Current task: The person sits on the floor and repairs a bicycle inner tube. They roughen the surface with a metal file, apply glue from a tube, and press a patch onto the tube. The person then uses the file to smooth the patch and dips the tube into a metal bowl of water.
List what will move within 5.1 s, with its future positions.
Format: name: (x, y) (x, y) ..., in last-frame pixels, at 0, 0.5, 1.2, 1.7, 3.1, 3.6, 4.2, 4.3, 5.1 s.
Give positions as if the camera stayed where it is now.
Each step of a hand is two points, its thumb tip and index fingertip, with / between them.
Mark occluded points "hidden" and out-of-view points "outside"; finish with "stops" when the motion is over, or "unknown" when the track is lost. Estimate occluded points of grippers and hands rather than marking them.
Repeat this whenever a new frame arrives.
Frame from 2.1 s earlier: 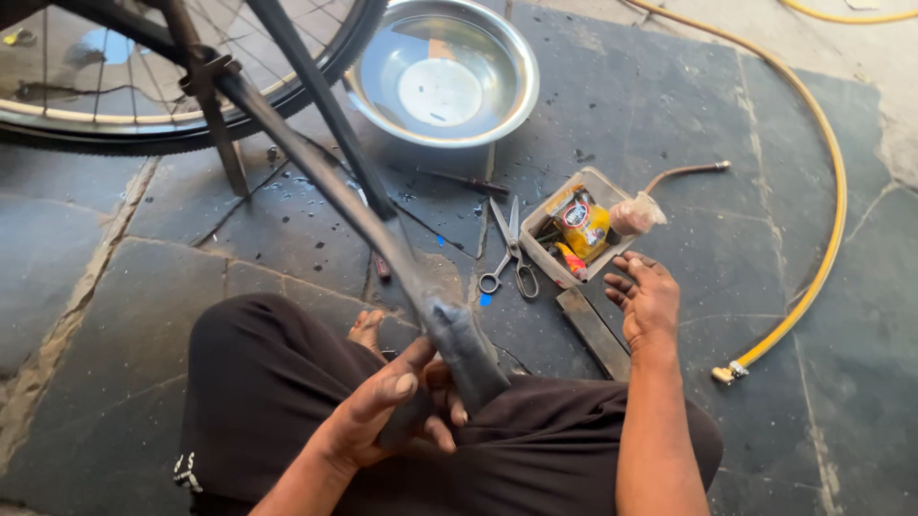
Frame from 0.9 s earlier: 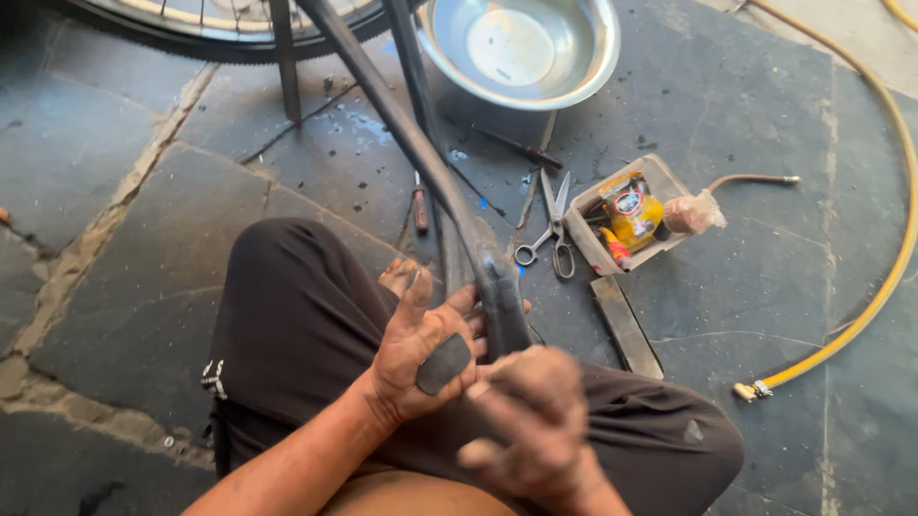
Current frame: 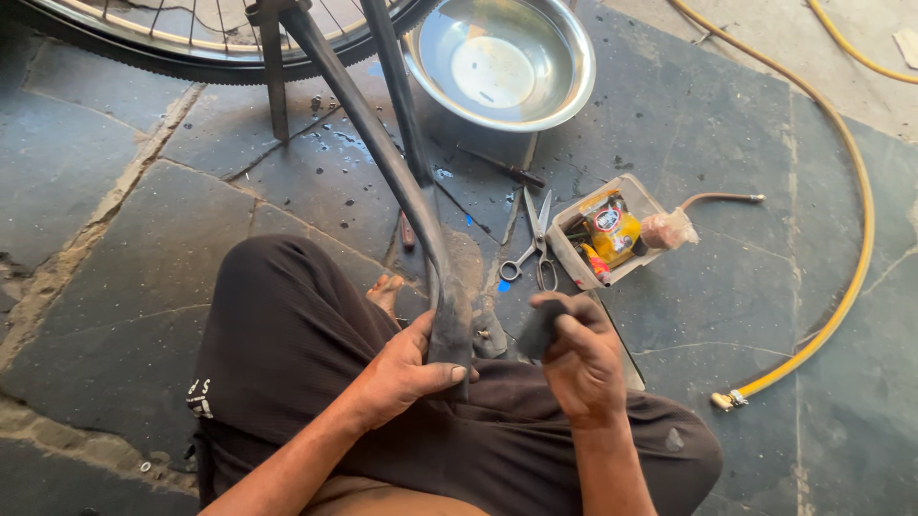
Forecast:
black rubber patch: (541, 328) (473, 312) (454, 319) (454, 321) (444, 323) (445, 323) (446, 324) (446, 324) (447, 331)
left hand: (462, 369)/(471, 324) (458, 368)/(471, 321) (456, 340)/(469, 320) (453, 345)/(465, 331) (442, 342)/(450, 339) (440, 345)/(452, 341) (440, 357)/(452, 352) (438, 360)/(452, 352) (445, 362)/(450, 360)
right hand: (567, 319)/(566, 309) (492, 303)/(492, 297) (473, 313)/(474, 306) (478, 340)/(476, 328) (439, 338)/(422, 315) (434, 331)/(425, 319) (441, 335)/(424, 323) (445, 332)/(426, 322) (450, 325)/(432, 322)

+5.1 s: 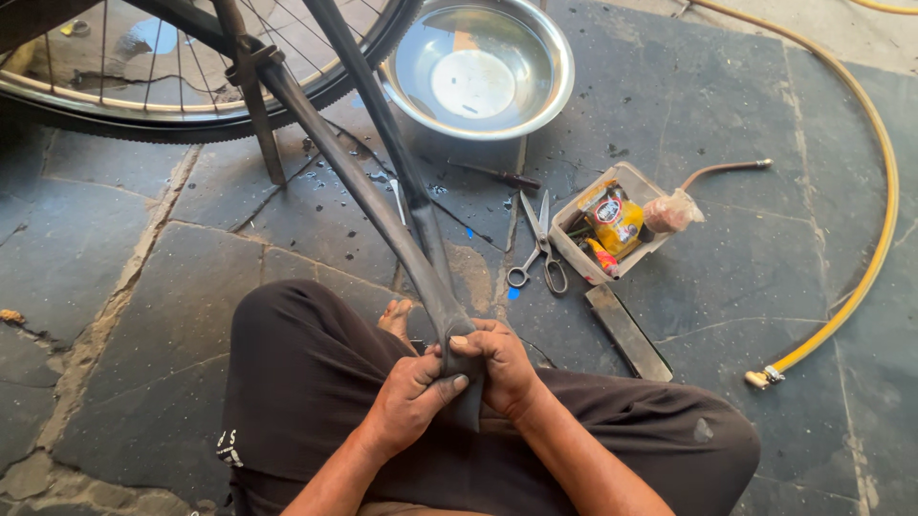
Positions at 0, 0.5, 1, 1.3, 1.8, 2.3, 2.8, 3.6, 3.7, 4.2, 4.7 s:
black rubber inner tube: (433, 290) (438, 302) (438, 291) (443, 295) (440, 296) (505, 240) (455, 296) (457, 282) (443, 270) (461, 277) (461, 277)
left hand: (461, 380)/(466, 377) (463, 383)/(463, 385) (466, 387)/(475, 366) (446, 373)/(477, 354) (445, 379)/(461, 341) (428, 333)/(421, 295) (456, 278)/(446, 249) (461, 321)/(466, 299) (459, 316)/(466, 296) (450, 342)/(475, 308) (457, 334)/(480, 309)
right hand: (461, 342)/(444, 341) (458, 323)/(443, 342) (467, 304)/(442, 328) (450, 323)/(440, 327) (459, 359)/(431, 324) (517, 303)/(508, 268) (477, 329)/(490, 311) (464, 347)/(469, 314) (461, 338)/(465, 308) (611, 326)/(616, 323) (613, 318)/(634, 303)

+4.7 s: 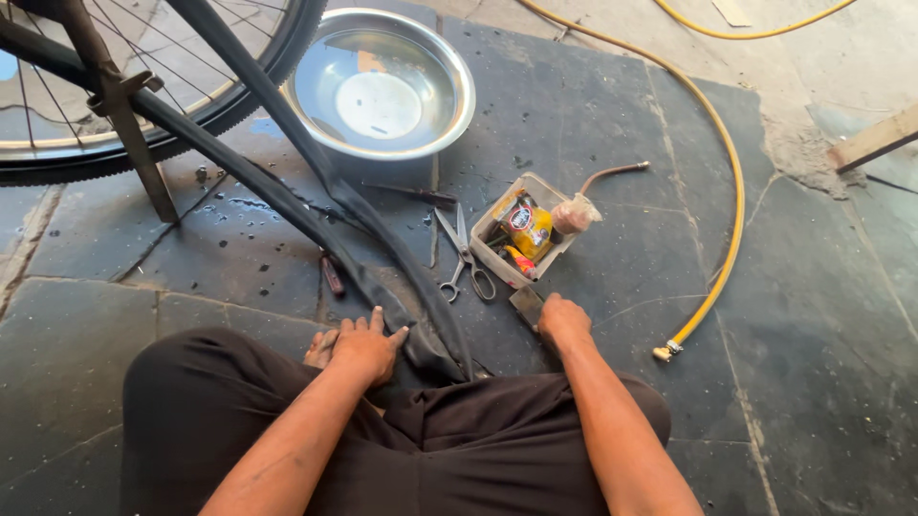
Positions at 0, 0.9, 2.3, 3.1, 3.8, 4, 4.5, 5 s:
black rubber inner tube: (384, 298) (390, 303) (369, 272) (384, 297) (384, 299) (384, 300) (383, 292) (385, 292)
flat rectangular metal file: (538, 318) (584, 277) hidden (442, 262) (489, 258) (428, 282) (422, 278) (497, 262)
left hand: (386, 357)/(408, 328) (392, 354)/(410, 330) (406, 334)/(426, 312) (402, 377)/(419, 336) (407, 367)/(413, 341) (405, 367)/(416, 339) (418, 341)/(410, 333) (391, 345)/(395, 322)
right hand: (534, 318)/(550, 301) (615, 262)/(595, 249) unknown

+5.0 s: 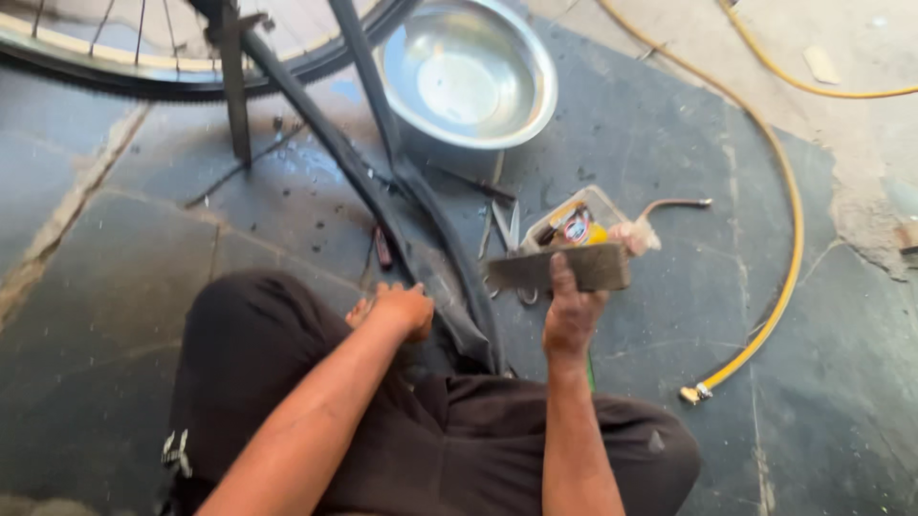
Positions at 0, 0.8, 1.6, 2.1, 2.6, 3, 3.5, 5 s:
flat rectangular metal file: (559, 269) (476, 287) (487, 256) (464, 281) (467, 267) (442, 280) (439, 279) (462, 290)
left hand: (423, 328)/(429, 307) (432, 347)/(451, 318) (433, 352)/(452, 324) (440, 341)/(452, 322) (439, 359)/(452, 322) (441, 363)/(453, 324) (450, 331)/(437, 310) (422, 382)/(453, 327)
right hand: (552, 260)/(564, 239) (476, 265)/(473, 247) (477, 251)/(481, 238) (473, 260)/(475, 236) (474, 244)/(470, 245) (489, 250)/(470, 245) (441, 260)/(439, 254) (479, 269)/(471, 267)

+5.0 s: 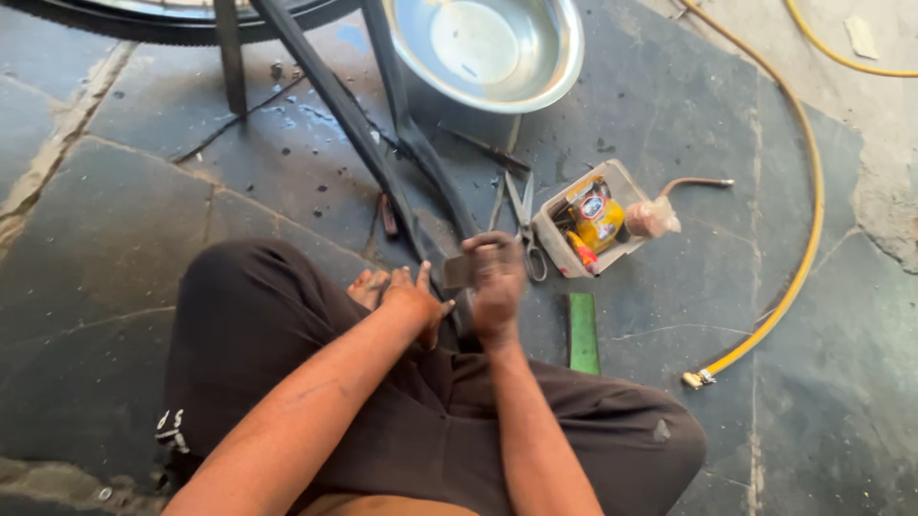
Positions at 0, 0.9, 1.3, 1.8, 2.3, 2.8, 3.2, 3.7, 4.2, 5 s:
black rubber inner tube: (427, 251) (438, 266) (435, 256) (432, 254) (434, 250) (427, 247) (433, 244) (459, 259) (501, 275) (555, 283)
flat rectangular metal file: (473, 268) (548, 264) (527, 261) (490, 274) (517, 240) (477, 249) (577, 258) (593, 351) (593, 351) hidden
left hand: (424, 354)/(457, 300) (432, 352)/(461, 298) (431, 352)/(460, 301) (432, 353)/(458, 298) (432, 349)/(458, 296) (434, 349)/(453, 306) (449, 318)/(448, 287) (457, 309)/(479, 242) (463, 317)/(467, 234) (510, 352)/(501, 308)
right hand: (493, 247)/(484, 244) (570, 282)/(550, 264) (530, 274)/(509, 261) (516, 249)/(502, 246) (518, 237)/(502, 228) (499, 218)/(489, 211) (545, 259)/(550, 252) (479, 289)/(508, 281) (569, 246)/(572, 251) (757, 297)/(721, 258)

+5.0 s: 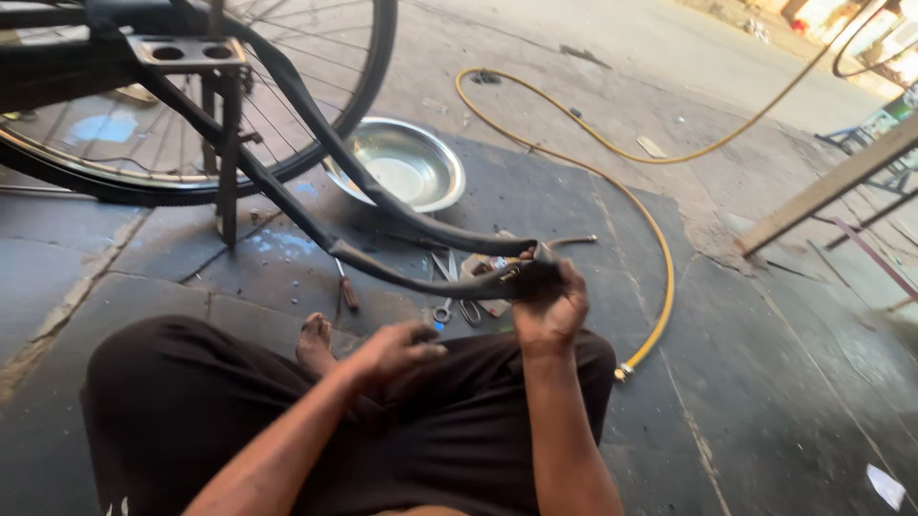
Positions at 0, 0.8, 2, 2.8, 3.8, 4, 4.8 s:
black rubber inner tube: (466, 284) (318, 273) (328, 148) (283, 177) (289, 182) (286, 189) (311, 183)
red-handled screwdriver: (346, 282) (346, 282) (346, 282) hidden (387, 266) (409, 284) (385, 242)
left hand: (453, 346)/(443, 329) (324, 330)/(298, 262) (341, 125)/(330, 109) (273, 140)/(275, 130) (291, 150)/(292, 140) (288, 145)/(283, 132) (321, 159)/(304, 141)
right hand: (571, 255)/(547, 241) (372, 279)/(357, 271) (377, 309)/(364, 317) (370, 263)/(392, 251) (399, 282)/(402, 274) (418, 287)/(422, 283) (376, 231)/(388, 208)

